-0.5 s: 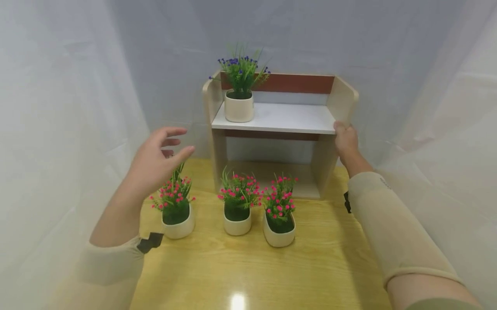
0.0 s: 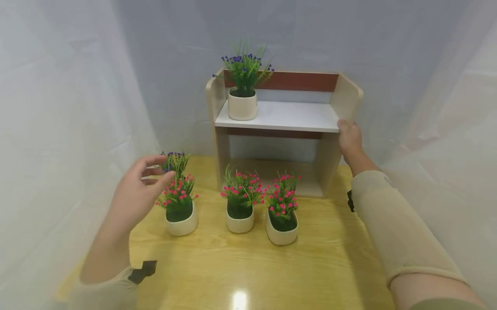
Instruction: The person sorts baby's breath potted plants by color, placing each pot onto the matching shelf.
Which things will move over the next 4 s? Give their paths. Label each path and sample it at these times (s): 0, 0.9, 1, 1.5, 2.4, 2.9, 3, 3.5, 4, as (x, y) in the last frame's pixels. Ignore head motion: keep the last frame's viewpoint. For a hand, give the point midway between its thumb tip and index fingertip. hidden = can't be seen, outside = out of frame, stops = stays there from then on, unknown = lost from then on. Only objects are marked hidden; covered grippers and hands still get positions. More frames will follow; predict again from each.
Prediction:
pink baby's breath in white pot: (283, 213) (283, 213) (283, 213) (283, 213) (284, 212) (288, 211) (290, 211) (297, 200) (304, 184)
left hand: (168, 164) (218, 212) (228, 215) (255, 216) (271, 216) (276, 217) (277, 216) (288, 202) (295, 187)

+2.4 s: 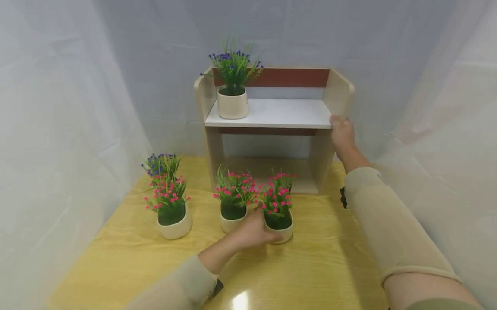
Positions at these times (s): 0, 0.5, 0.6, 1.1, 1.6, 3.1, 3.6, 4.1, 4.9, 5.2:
pink baby's breath in white pot: (277, 211) (282, 210) (284, 209) (290, 199) (297, 182) (296, 172) (299, 168) stops
left hand: (266, 216) (270, 216) (272, 215) (282, 201) (289, 186) (285, 178) (286, 176) stops

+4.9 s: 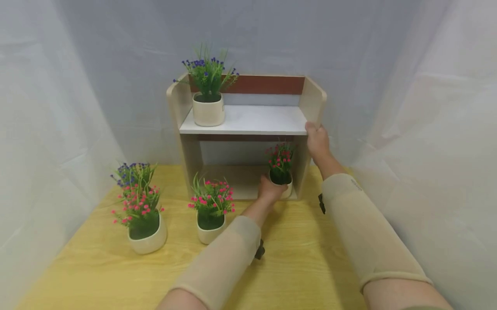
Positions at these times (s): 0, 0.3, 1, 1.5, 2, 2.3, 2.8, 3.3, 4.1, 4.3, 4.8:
left hand: (270, 180) (268, 179) (273, 167) (240, 163) (203, 167) (184, 175) (176, 195) (191, 214) (206, 216) (205, 216) (211, 212)

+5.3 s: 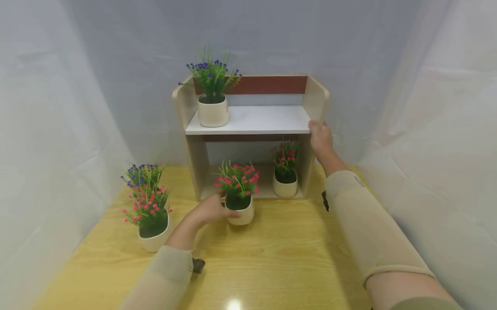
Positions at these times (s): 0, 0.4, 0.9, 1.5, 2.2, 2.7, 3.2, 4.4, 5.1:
pink baby's breath in white pot: (238, 195) (245, 185) (250, 180) (249, 175) stops
left hand: (230, 199) (237, 190) (240, 184) (242, 182) (243, 179) (243, 178) (236, 176) (182, 174) (115, 178)

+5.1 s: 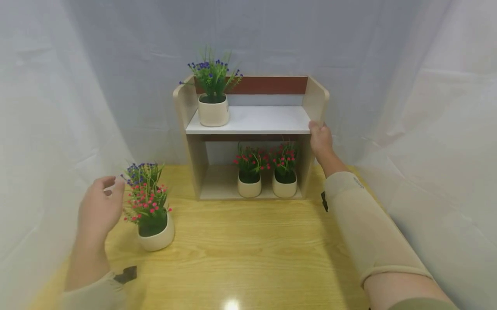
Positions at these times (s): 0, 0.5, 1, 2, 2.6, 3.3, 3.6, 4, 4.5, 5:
pink baby's breath in white pot: (152, 219) (152, 219) (152, 219) (153, 218) (158, 216) (193, 209) (206, 201) (215, 189) (217, 185) (219, 180)
left hand: (114, 176) (102, 201) (129, 219) (144, 222) (151, 219) (187, 212) (197, 206) (211, 195) (211, 189) (209, 187)

